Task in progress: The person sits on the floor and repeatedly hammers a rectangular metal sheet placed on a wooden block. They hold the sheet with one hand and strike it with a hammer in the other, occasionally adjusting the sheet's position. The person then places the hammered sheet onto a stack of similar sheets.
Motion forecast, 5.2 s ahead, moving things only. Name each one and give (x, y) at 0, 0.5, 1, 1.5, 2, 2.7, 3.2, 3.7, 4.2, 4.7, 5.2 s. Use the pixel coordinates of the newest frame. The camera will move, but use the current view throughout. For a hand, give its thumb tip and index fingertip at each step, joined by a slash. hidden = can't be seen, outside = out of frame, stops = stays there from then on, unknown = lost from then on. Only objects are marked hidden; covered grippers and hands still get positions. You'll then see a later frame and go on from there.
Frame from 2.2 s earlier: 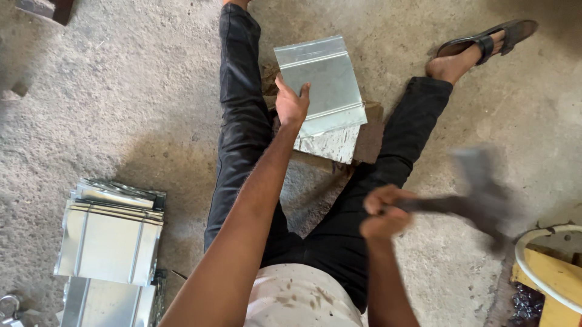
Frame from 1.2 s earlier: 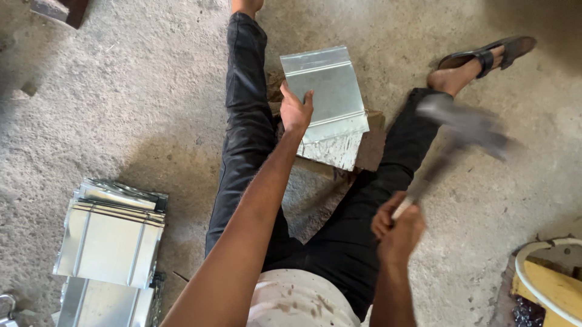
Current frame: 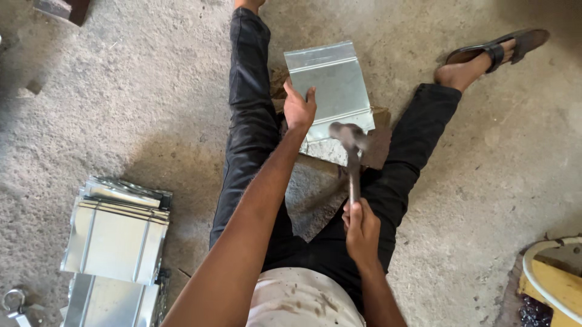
ribbed rectangular metal sheet: (329, 91) (328, 87) (324, 91) (323, 88) (316, 90) (315, 92) (332, 88) (311, 128) (304, 107) (309, 104) (310, 105)
ball-peen hammer: (353, 156) (373, 162) (370, 159) (358, 156) (361, 143) (363, 161) (384, 163) (376, 161) (377, 157) (351, 162) (352, 162)
left hand: (312, 87)/(292, 75) (302, 85)/(295, 78) (297, 89)/(288, 81) (296, 88)/(282, 78) (296, 88)/(277, 77) (298, 90)/(275, 77) (319, 120)/(350, 114) (293, 130)/(286, 103) (276, 105)/(266, 101) (286, 111)/(269, 99) (292, 116)/(266, 94)
right hand: (356, 204)/(345, 210) (367, 207)/(350, 209) (362, 196)/(351, 203) (354, 186)/(349, 195) (366, 175)/(356, 188) (357, 190)/(344, 198) (371, 190)/(355, 196) (364, 185)/(352, 191) (367, 183)/(356, 189) (348, 190)/(342, 203) (348, 189)/(341, 202)

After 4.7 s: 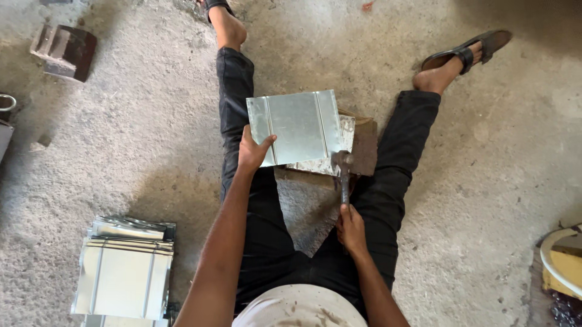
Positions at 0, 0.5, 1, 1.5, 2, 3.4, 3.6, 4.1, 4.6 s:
ribbed rectangular metal sheet: (296, 128) (297, 129) (295, 132) (295, 129) (290, 130) (288, 135) (293, 144) (291, 143) (292, 150)
ball-peen hammer: (344, 177) (344, 177) (533, 310) (387, 157) (530, 270) (349, 165) (374, 158) (361, 164) (362, 167)
left hand: (274, 137)/(258, 128) (281, 141)/(255, 124) (278, 142)/(256, 129) (278, 142)/(258, 129) (275, 139)/(253, 123) (273, 143)/(253, 126) (275, 150)/(255, 131) (274, 153)/(254, 135) (273, 160)/(253, 143)
right hand: (344, 205)/(340, 219) (343, 204)/(339, 218) (464, 250)/(441, 238) (374, 197)/(367, 209) (455, 249)/(439, 224) (353, 194)/(351, 204) (367, 196)/(359, 206) (362, 194)/(358, 195) (362, 194)/(357, 202)

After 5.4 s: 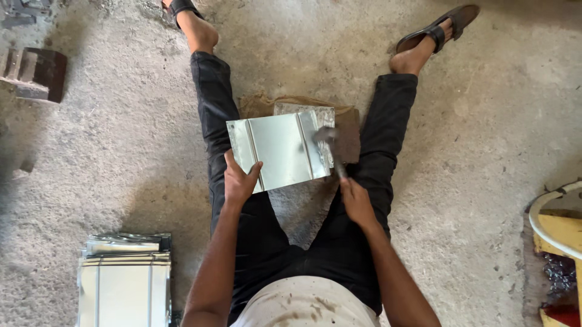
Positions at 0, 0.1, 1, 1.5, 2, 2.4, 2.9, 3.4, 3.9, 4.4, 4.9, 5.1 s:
ribbed rectangular metal sheet: (277, 152) (279, 155) (279, 155) (282, 157) (282, 157) (283, 158) (283, 158) (280, 136) (285, 127) stops
ball-peen hammer: (334, 152) (338, 148) (346, 161) (334, 143) (345, 130) (341, 120) (332, 125) (338, 144) (346, 156) (380, 172) (530, 253) (354, 169)
left hand: (261, 164)/(238, 150) (260, 163)/(238, 148) (261, 165)/(239, 151) (262, 168)/(240, 154) (262, 172)/(240, 157) (264, 171)/(242, 157) (264, 168)/(242, 155) (265, 149)/(242, 140) (269, 136)/(247, 128) (268, 139)/(248, 130) stops
right hand: (343, 177)/(341, 190) (349, 179)/(346, 195) (351, 190)/(348, 193) (342, 169)/(342, 180) (355, 164)/(350, 178) (348, 156)/(340, 171) (344, 149)/(340, 165) (348, 170)/(347, 182) (357, 194)/(348, 205) (364, 200)/(360, 201) (457, 240)/(445, 216) (346, 199)/(346, 200)

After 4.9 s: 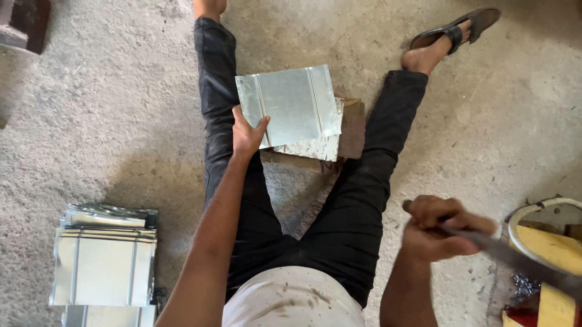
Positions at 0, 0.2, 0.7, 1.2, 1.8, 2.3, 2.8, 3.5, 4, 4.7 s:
ribbed rectangular metal sheet: (288, 106) (289, 105) (292, 109) (294, 110) (292, 113) (292, 113) (295, 113) stops
ball-peen hammer: (527, 265) (356, 159) (523, 282) (529, 209) (410, 138) (345, 150) (454, 249) (384, 157) (540, 273) (541, 270)
left hand: (268, 117)/(247, 106) (267, 117)/(246, 107) (271, 120)/(250, 107) (272, 121)/(252, 109) (271, 123)/(251, 109) (272, 122)/(253, 109) (273, 123)/(253, 111) stops
right hand: (459, 245)/(447, 220) (344, 188)/(342, 189) (484, 277)/(456, 230) (486, 222)/(456, 197) (396, 190)/(380, 195) (346, 187)/(340, 195) (400, 219)/(389, 201) (359, 187)/(356, 180) (481, 258)/(458, 221) (479, 244)/(456, 211)

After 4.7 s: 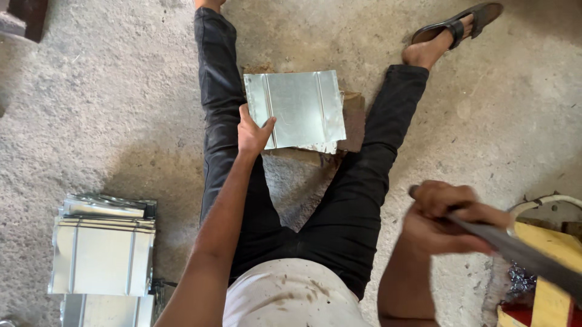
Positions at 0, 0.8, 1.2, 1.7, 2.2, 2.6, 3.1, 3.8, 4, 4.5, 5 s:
ribbed rectangular metal sheet: (295, 110) (297, 110) (297, 110) (295, 112) (295, 114) (298, 118) (296, 119) (297, 122) (296, 125) (296, 129) (296, 130)
ball-peen hammer: (532, 261) (366, 139) (543, 221) (414, 96) (340, 133) (535, 249) (456, 108) (526, 144) (515, 247) (539, 203) (398, 101)
left hand: (274, 119)/(253, 105) (278, 121)/(254, 106) (279, 121)/(255, 107) (277, 122)/(255, 109) (276, 124)/(254, 110) (278, 122)/(255, 113) (275, 125)/(254, 115) (275, 128)/(255, 118) (275, 130)/(255, 121) stops
right hand: (473, 236)/(451, 204) (351, 169)/(349, 175) (504, 231)/(472, 198) (398, 160)/(380, 174) (350, 166)/(346, 174) (476, 232)/(460, 201) (416, 175)/(391, 168) (458, 190)/(424, 180) (426, 214)/(414, 187) (481, 210)/(452, 192) (392, 159)/(376, 175)

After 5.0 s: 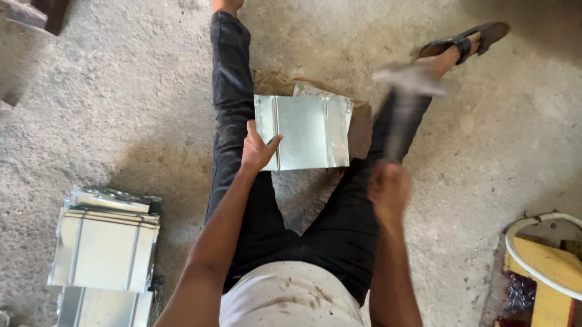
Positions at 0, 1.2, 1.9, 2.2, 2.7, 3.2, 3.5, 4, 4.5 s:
ball-peen hammer: (404, 107) (344, 124) (345, 118) (540, 200) (376, 90) (336, 117) (490, 84) (335, 105) (505, 120)
left hand: (280, 136)/(261, 124) (281, 135)/(257, 115) (283, 135)/(261, 114) (284, 137)/(259, 116) (282, 137)/(256, 114) (283, 136)/(257, 113) (283, 139)/(257, 118) (275, 134)/(247, 111) (280, 133)/(255, 109)
right hand: (396, 164)/(379, 179) (342, 161)/(340, 168) (352, 158)/(347, 168) (502, 202)/(465, 180) (376, 151)/(363, 162) (344, 151)/(340, 157) (434, 148)/(413, 146) (335, 140)/(339, 150) (426, 165)/(402, 151)

